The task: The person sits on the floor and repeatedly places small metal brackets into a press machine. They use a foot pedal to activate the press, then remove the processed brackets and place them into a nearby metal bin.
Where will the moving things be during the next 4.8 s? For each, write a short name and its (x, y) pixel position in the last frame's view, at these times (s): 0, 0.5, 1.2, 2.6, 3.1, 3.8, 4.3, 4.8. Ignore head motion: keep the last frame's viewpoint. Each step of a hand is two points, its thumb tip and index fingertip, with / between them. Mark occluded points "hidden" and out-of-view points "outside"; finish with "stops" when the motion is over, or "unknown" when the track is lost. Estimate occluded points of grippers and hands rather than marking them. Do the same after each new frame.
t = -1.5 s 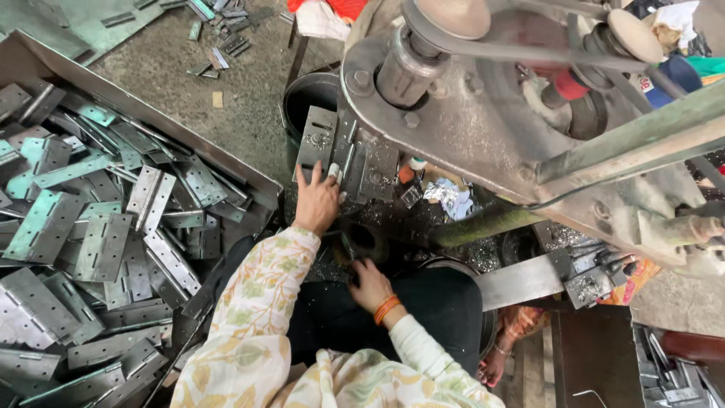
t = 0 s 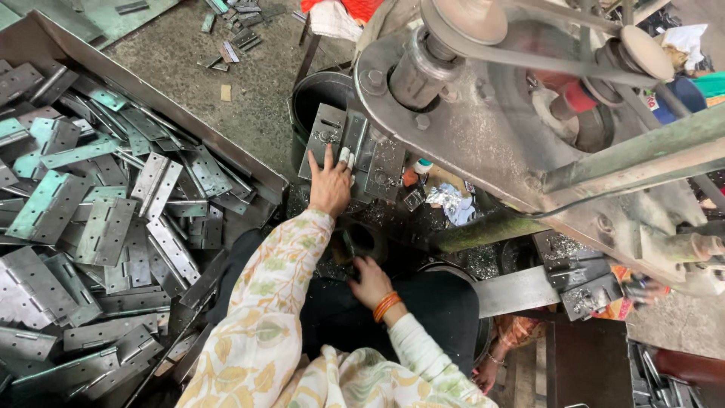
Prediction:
steel hinge: (353, 147) (357, 140) (353, 178) (374, 186) (344, 198) (360, 183) (356, 168) (357, 164)
black machine lever handle: (351, 254) (353, 262) (354, 254) (371, 263) (371, 263) (367, 235) (356, 251) (355, 253)
left hand: (350, 176)/(347, 163) (352, 162)/(348, 155) (339, 212)/(340, 194) (345, 177)/(336, 164) (339, 175)/(332, 160) (350, 212)/(348, 199) (344, 191)/(346, 177) (346, 191)/(346, 180)
right hand: (350, 280)/(353, 258) (348, 289)/(350, 270) (352, 279)/(352, 257) (397, 200)/(404, 197) (366, 225)/(361, 218) (368, 246)/(370, 222) (353, 283)/(357, 252) (351, 281)/(357, 254)

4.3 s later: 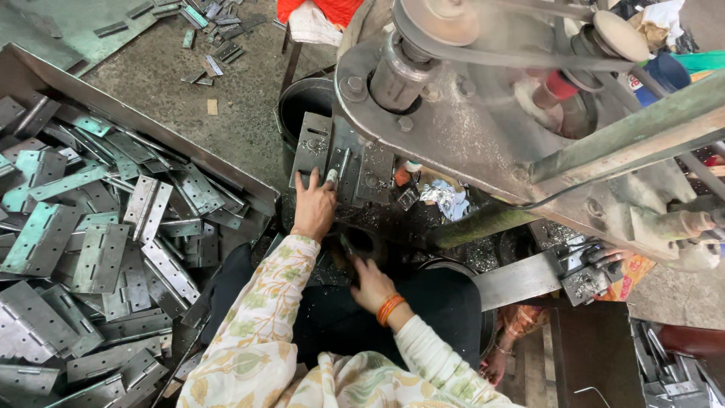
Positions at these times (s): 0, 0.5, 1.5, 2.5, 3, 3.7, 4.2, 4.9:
steel hinge: (342, 173) (343, 169) (340, 153) (345, 147) (340, 143) hidden hidden hidden
black machine lever handle: (350, 256) (350, 258) (347, 262) (351, 281) (349, 258) (355, 264) stops
left hand: (332, 197)/(333, 184) (334, 197)/(333, 187) (338, 178)/(336, 169) (339, 183)/(337, 173) (338, 179)/(333, 159) (292, 198)/(286, 182) (202, 266)/(186, 252) (198, 257)/(179, 241)

